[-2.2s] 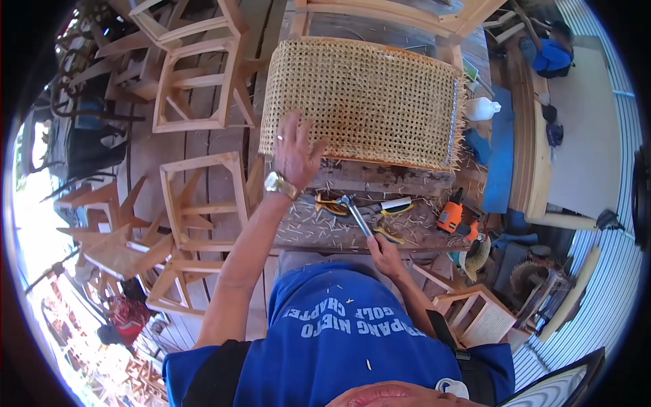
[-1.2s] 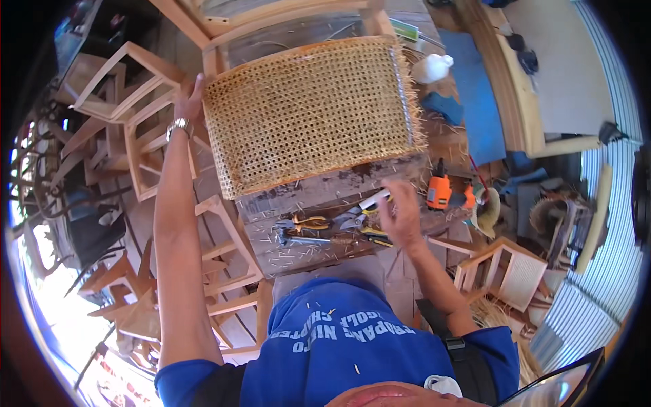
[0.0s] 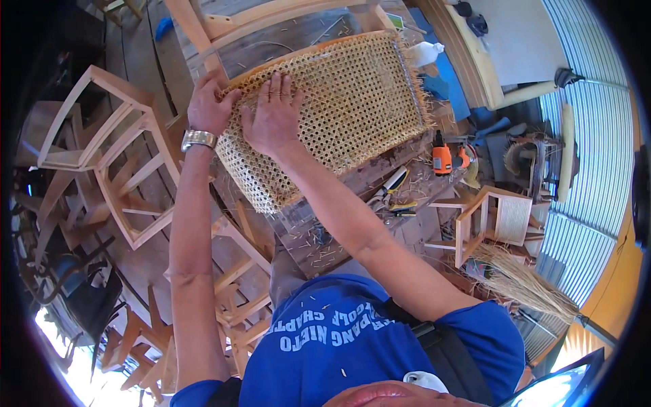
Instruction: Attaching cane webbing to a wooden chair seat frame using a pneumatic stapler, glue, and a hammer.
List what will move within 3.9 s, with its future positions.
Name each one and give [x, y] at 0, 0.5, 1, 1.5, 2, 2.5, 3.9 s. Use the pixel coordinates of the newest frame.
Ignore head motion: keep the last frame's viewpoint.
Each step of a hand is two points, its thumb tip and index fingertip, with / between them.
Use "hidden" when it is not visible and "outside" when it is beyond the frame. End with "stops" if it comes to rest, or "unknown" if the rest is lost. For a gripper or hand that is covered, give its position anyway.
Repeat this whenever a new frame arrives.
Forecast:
orange pneumatic stapler: [448, 159] [448, 159] [448, 159] [448, 159] [448, 159] [448, 159] [436, 88]
left hand: [240, 89]/[220, 94] [240, 92]/[225, 78] [259, 82]/[243, 74] [324, 52]/[297, 39] [340, 52]/[323, 44] [323, 43]/[304, 36] [344, 47]/[326, 41]
right hand: [245, 107]/[270, 80] [269, 75]/[274, 50] [268, 79]/[283, 58] [362, 46]/[362, 26] [349, 46]/[351, 30] [467, 106]/[472, 93] [430, 94]/[430, 98]

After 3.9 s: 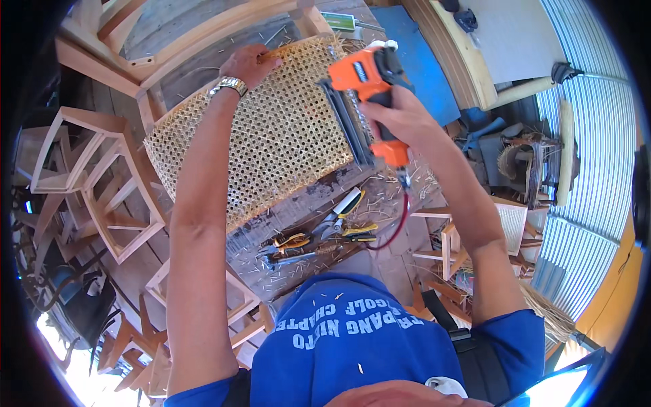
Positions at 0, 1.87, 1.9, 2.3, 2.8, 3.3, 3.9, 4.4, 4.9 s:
orange pneumatic stapler: [370, 99] [319, 69] [319, 69] [316, 72] [305, 70] [303, 74] [297, 75] [291, 119] [300, 119]
left hand: [280, 61]/[264, 56] [249, 72]/[242, 66] [248, 71]/[242, 66] [252, 72]/[243, 64] [250, 71]/[243, 64] [251, 72]/[243, 64] [247, 64]/[241, 56] [168, 120]/[148, 100] [178, 127]/[163, 110]
right hand: [360, 108]/[365, 112] [305, 78]/[311, 81] [305, 78]/[311, 81] [298, 79]/[305, 82] [289, 80]/[298, 81] [287, 82]/[294, 86] [283, 83]/[291, 84] [266, 132]/[275, 132] [268, 132]/[277, 134]

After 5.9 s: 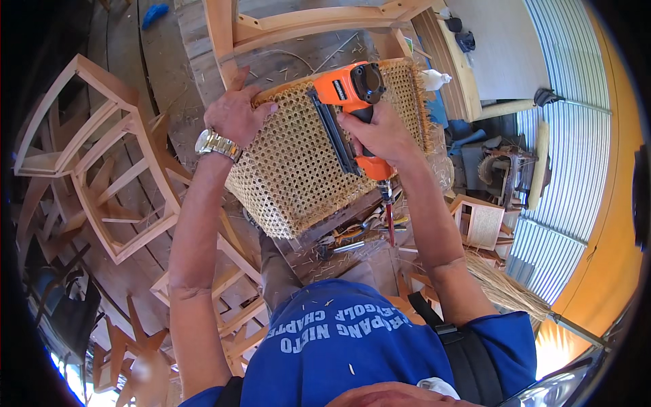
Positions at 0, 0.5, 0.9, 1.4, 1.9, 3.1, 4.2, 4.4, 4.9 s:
orange pneumatic stapler: [354, 110] [352, 108] [344, 116] [328, 117] [322, 118] [296, 126] [294, 120] [333, 131] [351, 116]
left hand: [273, 107]/[259, 91] [272, 107]/[258, 93] [267, 104]/[250, 86] [259, 109]/[235, 97] [256, 109]/[235, 102] [253, 117]/[239, 95] [251, 96]/[236, 94] [246, 97]/[225, 82] [279, 92]/[275, 80]
right hand: [340, 118]/[346, 124] [337, 115]/[344, 123] [329, 121]/[333, 121] [314, 122]/[319, 127] [309, 126]/[313, 129] [286, 136]/[288, 140] [286, 127]/[290, 128] [321, 137]/[325, 139] [339, 123]/[344, 126]

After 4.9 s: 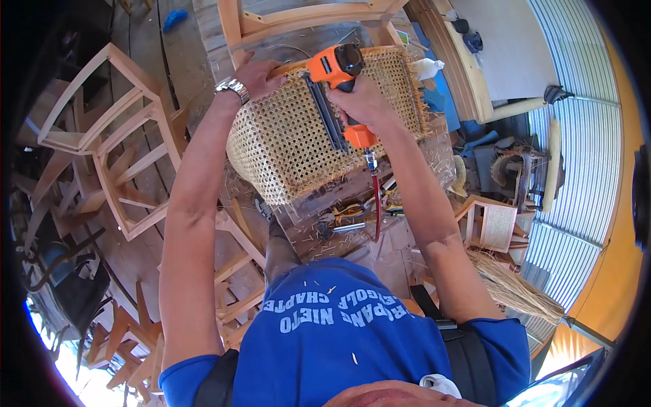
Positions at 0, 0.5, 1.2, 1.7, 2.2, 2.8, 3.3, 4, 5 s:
orange pneumatic stapler: [340, 89] [327, 87] [369, 79] [350, 81] [369, 76] [356, 81] [453, 166] [392, 74] [416, 74]
left hand: [282, 77]/[279, 68] [282, 79]/[278, 69] [300, 73]/[293, 57] [301, 75]/[294, 60] [302, 73]/[294, 58] [306, 74]/[299, 59] [327, 70]/[309, 57] [331, 66]/[307, 63] [332, 66]/[308, 66]
right hand: [329, 95]/[334, 98] [319, 93]/[321, 95] [358, 83]/[362, 87] [341, 87]/[340, 89] [358, 80]/[361, 82] [348, 83]/[354, 84] [446, 164]/[448, 165] [384, 80]/[390, 85] [407, 74]/[409, 78]

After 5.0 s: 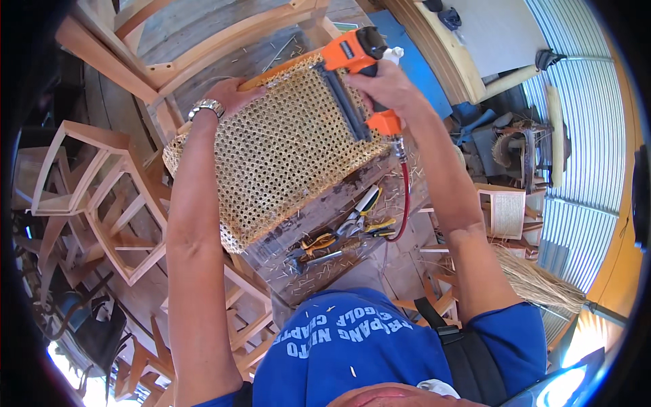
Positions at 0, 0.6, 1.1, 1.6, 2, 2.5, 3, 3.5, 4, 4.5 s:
orange pneumatic stapler: [359, 75] [381, 66] [365, 65] [362, 67] [362, 65] [362, 66] [352, 71] [384, 66] [376, 65] [370, 64]
right hand: [347, 79]/[353, 83] [371, 68]/[375, 71] [358, 69]/[360, 74] [355, 72]/[359, 73] [354, 69]/[358, 75] [352, 68]/[358, 76] [341, 75]/[348, 81] [371, 66]/[377, 72] [367, 69]/[373, 74] [359, 67]/[361, 71]

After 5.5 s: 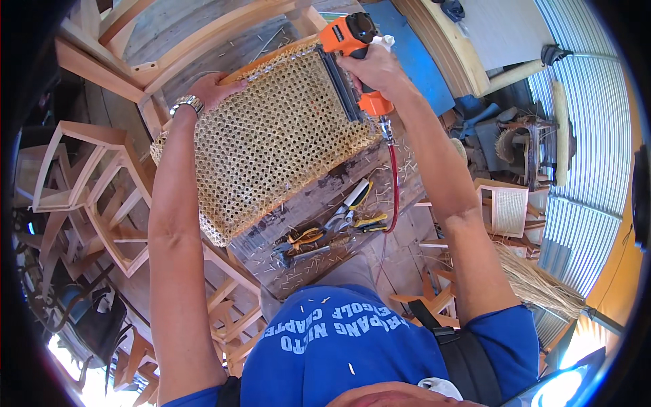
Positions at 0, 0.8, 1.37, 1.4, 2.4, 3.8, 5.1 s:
orange pneumatic stapler: [352, 59] [395, 115] [439, 242] [438, 237] [423, 216] [391, 150] [321, 204]
left hand: [247, 83]/[231, 86] [251, 83]/[232, 83] [364, 206]/[357, 174] [376, 223]/[373, 192] [312, 226]/[292, 209] [293, 232]/[273, 208] [270, 221]/[272, 203]
right hand: [340, 62]/[345, 67] [381, 119]/[389, 117] [430, 245]/[436, 241] [430, 239]/[436, 234] [416, 219]/[416, 210] [384, 156]/[385, 152] [311, 211]/[319, 210]

